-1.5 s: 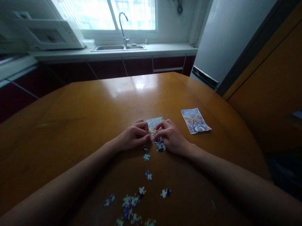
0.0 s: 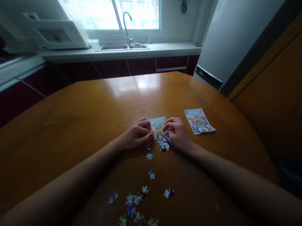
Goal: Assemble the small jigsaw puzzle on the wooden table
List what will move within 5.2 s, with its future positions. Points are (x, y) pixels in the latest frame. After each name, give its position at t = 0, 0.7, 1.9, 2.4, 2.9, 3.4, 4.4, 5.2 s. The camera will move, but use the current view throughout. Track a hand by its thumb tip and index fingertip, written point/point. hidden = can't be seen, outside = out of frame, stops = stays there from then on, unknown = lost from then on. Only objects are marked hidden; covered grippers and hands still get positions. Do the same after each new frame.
small dark blue puzzle piece: (148, 148) (148, 148) (148, 148) (148, 151) (148, 149) (156, 138) (157, 143) (158, 144)
left hand: (154, 136)/(151, 142) (154, 136)/(153, 142) (153, 140)/(151, 142) (149, 154)/(152, 151) (151, 151)/(148, 150) (155, 137)/(158, 138) (157, 144)/(159, 143) (157, 147)/(157, 146)
right hand: (169, 129)/(164, 133) (169, 130)/(161, 135) (162, 135)/(158, 137) (168, 128)/(165, 132) (168, 128)/(164, 132) (167, 127)/(164, 132) (167, 128)/(163, 133) (166, 130)/(162, 135)

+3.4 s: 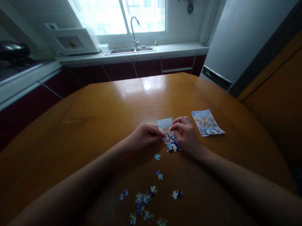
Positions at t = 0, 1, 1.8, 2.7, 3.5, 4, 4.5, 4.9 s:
small dark blue puzzle piece: (163, 139) (165, 144) stops
left hand: (163, 138)/(166, 138) (165, 144)/(166, 143) (165, 148)/(165, 147) (164, 141)/(159, 147) (163, 141)/(158, 147) (163, 139)/(157, 146) (164, 143)/(161, 148) (164, 143)/(161, 148)
right hand: (174, 128)/(171, 133) (174, 129)/(171, 133) (174, 131)/(169, 136) (171, 136)/(167, 142) (169, 141)/(164, 147) (172, 136)/(166, 141) (181, 127)/(173, 130) (180, 126)/(173, 129)

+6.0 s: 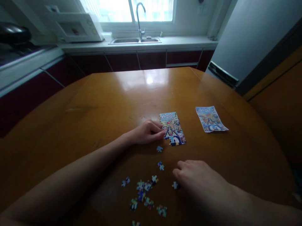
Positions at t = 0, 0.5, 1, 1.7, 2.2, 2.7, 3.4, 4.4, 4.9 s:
white and navy puzzle piece: (176, 185) (172, 162) (168, 139) (170, 133) (169, 140) stops
left hand: (166, 135)/(158, 143) (167, 141)/(156, 148) (165, 128)/(167, 133) (169, 133)/(169, 132) (167, 141)/(169, 143) (166, 143)/(168, 145) (166, 141)/(171, 141) (166, 139)/(163, 141) (166, 140)/(162, 143)
right hand: (181, 185)/(178, 183) (181, 191)/(178, 191) (169, 140)/(168, 139) (170, 131)/(173, 134) (180, 119)/(180, 128) (178, 120)/(179, 130) (178, 120)/(179, 129) (169, 137)/(168, 134) (169, 137)/(168, 133)

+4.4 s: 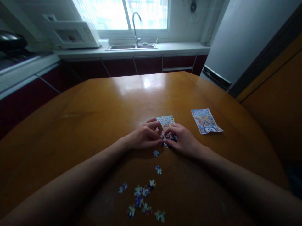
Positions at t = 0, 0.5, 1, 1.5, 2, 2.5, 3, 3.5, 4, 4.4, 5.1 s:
cream and black puzzle piece: (152, 184) (152, 184) (152, 184) (152, 184) (152, 184) (152, 184) (153, 185) (158, 160) (166, 147) stops
left hand: (163, 143)/(161, 145) (163, 144)/(159, 146) (162, 143)/(162, 146) (159, 142)/(167, 146) (159, 138)/(164, 143) (154, 133)/(158, 140) stops
right hand: (166, 141)/(165, 138) (166, 140)/(165, 137) (169, 133)/(168, 133) (175, 127)/(172, 126) (175, 126)/(172, 126) (171, 135)/(167, 136) (155, 185)/(156, 184) (162, 162)/(161, 163) (167, 146)/(166, 148) (168, 146)/(167, 149) (167, 145)/(164, 134)

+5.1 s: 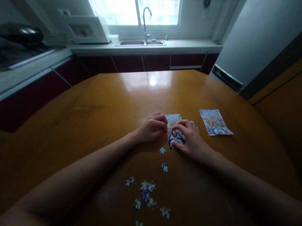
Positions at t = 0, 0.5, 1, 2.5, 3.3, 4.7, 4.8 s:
left hand: (162, 129)/(167, 135) (161, 124)/(165, 129) (161, 124)/(166, 130) (159, 122)/(161, 126) (159, 123)/(164, 127) stops
right hand: (173, 143)/(171, 132) (173, 137)/(171, 129) (186, 123)/(181, 122) (192, 119)/(186, 120) (190, 122)/(184, 124) stops

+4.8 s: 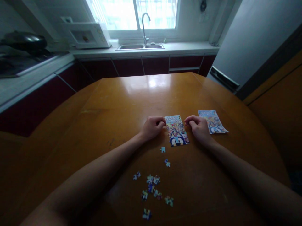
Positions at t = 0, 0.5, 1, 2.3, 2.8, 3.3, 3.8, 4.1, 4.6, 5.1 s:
blue and purple puzzle piece: (147, 214) (147, 214) (147, 214) (147, 214) (147, 214) (160, 171) (169, 141) (166, 151) (171, 145) (170, 145)
left hand: (162, 124)/(166, 127) (162, 123)/(166, 127) (162, 123)/(166, 127) (163, 126)/(169, 128) (157, 196)/(159, 191) (144, 211)/(147, 216) (168, 139)/(169, 140) (168, 149)/(170, 150) (170, 144)/(174, 146) (170, 147)/(172, 148)

